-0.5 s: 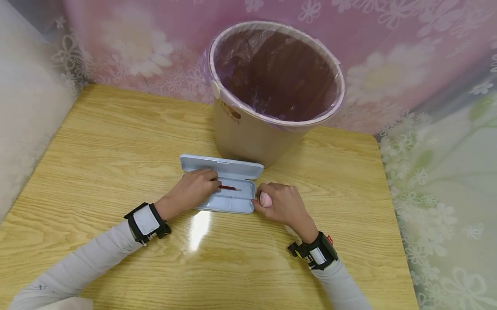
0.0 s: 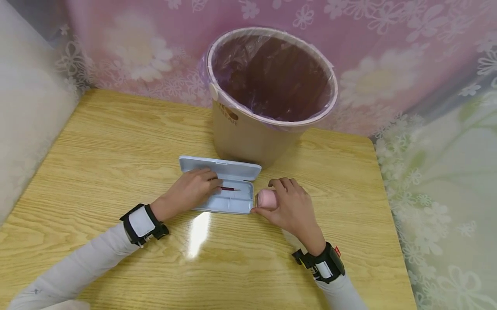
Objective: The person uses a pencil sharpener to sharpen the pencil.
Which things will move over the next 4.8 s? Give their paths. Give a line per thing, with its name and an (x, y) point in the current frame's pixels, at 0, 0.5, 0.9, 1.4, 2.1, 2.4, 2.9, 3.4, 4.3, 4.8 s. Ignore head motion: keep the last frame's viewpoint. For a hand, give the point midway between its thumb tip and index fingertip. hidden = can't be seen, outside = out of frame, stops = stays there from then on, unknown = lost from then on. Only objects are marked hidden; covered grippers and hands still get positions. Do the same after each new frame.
pink pencil sharpener: (267, 199) (269, 199) (267, 209) (253, 241) (243, 189) (245, 196) (230, 191) (215, 190) (218, 197) (221, 198)
clear shavings drawer: hidden hidden hidden hidden hidden (261, 199) (259, 198) (282, 184) (313, 58) (317, 63)
left hand: (224, 187) (238, 193) (254, 199) (260, 238) (255, 196) (260, 201) (246, 195) (230, 191) (232, 199) (234, 200)
right hand: (265, 199) (269, 200) (269, 211) (254, 249) (262, 202) (257, 203) (267, 203) (295, 185) (311, 56) (314, 63)

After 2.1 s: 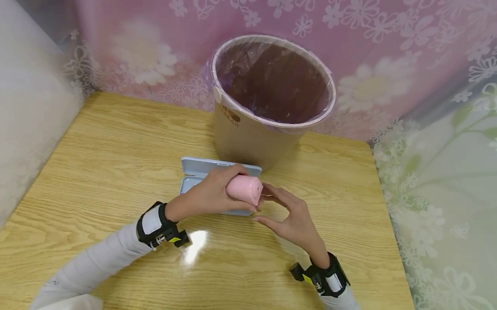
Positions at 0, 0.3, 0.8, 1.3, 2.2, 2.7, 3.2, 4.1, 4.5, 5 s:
pink pencil sharpener: (244, 189) (246, 197) (231, 191) (216, 191) (219, 198) (222, 198) (223, 190) (235, 188) (246, 197) (271, 203)
clear shavings drawer: hidden (261, 200) (259, 199) (282, 184) (311, 64) (315, 69) (310, 122) (259, 195) (258, 203) (270, 216)
left hand: (256, 196) (261, 201) (247, 195) (231, 191) (233, 199) (235, 200) (239, 191) (250, 191) (258, 200) (264, 203)
right hand: (263, 202) (257, 203) (268, 204) (294, 185) (310, 62) (313, 69) (319, 124) (266, 198) (258, 204) (273, 207)

